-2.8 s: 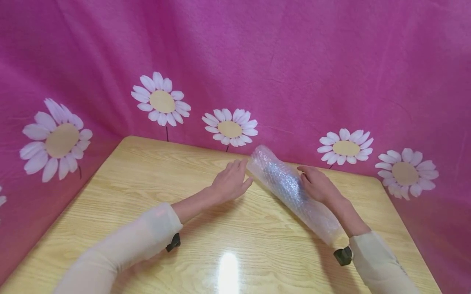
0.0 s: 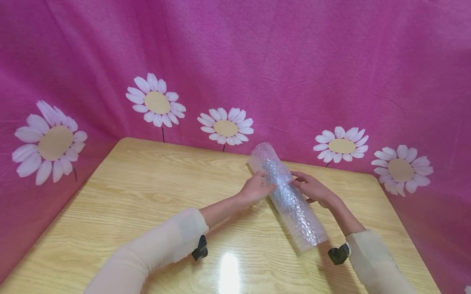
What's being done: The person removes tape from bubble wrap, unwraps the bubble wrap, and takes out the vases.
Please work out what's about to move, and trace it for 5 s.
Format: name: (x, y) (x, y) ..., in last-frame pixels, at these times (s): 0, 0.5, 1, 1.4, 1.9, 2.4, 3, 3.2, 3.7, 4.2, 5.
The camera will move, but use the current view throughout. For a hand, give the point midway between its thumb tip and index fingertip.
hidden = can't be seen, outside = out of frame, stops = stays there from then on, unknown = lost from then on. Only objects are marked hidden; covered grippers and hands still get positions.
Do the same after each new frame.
bubble-wrapped blue vase: (284, 192) (285, 193) (285, 193) (285, 194) (284, 194) (278, 195) (272, 196) (269, 196) (261, 200) (253, 205) (246, 209)
left hand: (272, 177) (275, 179) (276, 178) (276, 178) (276, 177) (271, 177) (266, 176) (264, 176) (258, 180) (252, 185) (246, 191)
right hand: (290, 176) (289, 177) (289, 176) (289, 177) (287, 177) (283, 177) (279, 178) (276, 178) (270, 181) (265, 187) (258, 194)

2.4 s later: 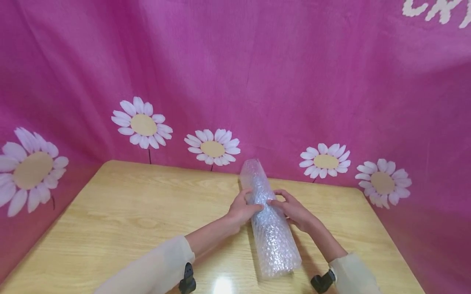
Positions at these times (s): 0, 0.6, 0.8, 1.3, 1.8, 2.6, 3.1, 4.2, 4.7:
bubble-wrapped blue vase: (267, 213) (261, 215) (258, 215) (250, 219) (242, 225) (235, 230) (234, 232) stops
left hand: (259, 195) (254, 195) (252, 195) (246, 199) (241, 205) (234, 212) (233, 215) (233, 217) (237, 226)
right hand: (271, 195) (267, 196) (264, 196) (258, 199) (253, 206) (246, 214) (244, 218) stops

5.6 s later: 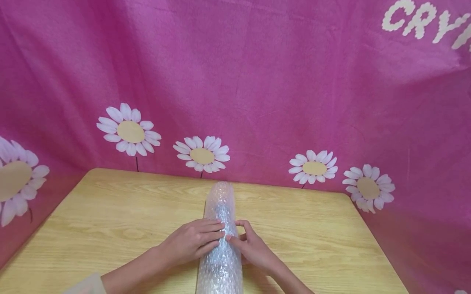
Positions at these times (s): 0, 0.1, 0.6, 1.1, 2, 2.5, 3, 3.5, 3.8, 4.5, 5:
right hand: (232, 226) (232, 226) (231, 235) (228, 253) (233, 258) (231, 252) (228, 262) (229, 259) stops

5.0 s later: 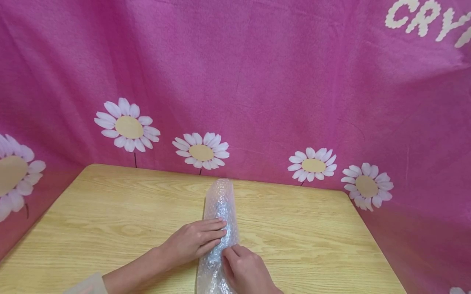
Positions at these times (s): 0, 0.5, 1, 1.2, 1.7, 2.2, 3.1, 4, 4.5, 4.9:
right hand: (227, 254) (225, 255) (226, 251) (227, 251) (231, 248) (241, 247) (245, 247) (240, 239) (237, 223) (236, 218)

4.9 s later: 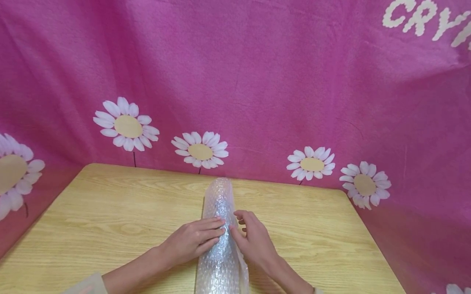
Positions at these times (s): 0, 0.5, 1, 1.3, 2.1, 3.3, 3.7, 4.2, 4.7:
right hand: (235, 216) (236, 209) (236, 205) (236, 203) (234, 201) stops

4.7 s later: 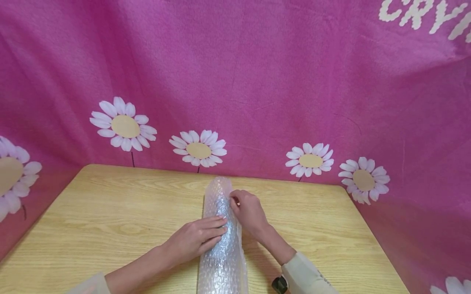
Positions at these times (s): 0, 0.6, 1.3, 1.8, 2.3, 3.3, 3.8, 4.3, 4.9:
left hand: (228, 230) (227, 231) (227, 230) (227, 230) (227, 229) (227, 230) (224, 229) (220, 228) (217, 226)
right hand: (233, 196) (237, 195) (247, 202) (253, 208) (257, 216) (240, 219) (233, 224) (227, 224) (220, 222)

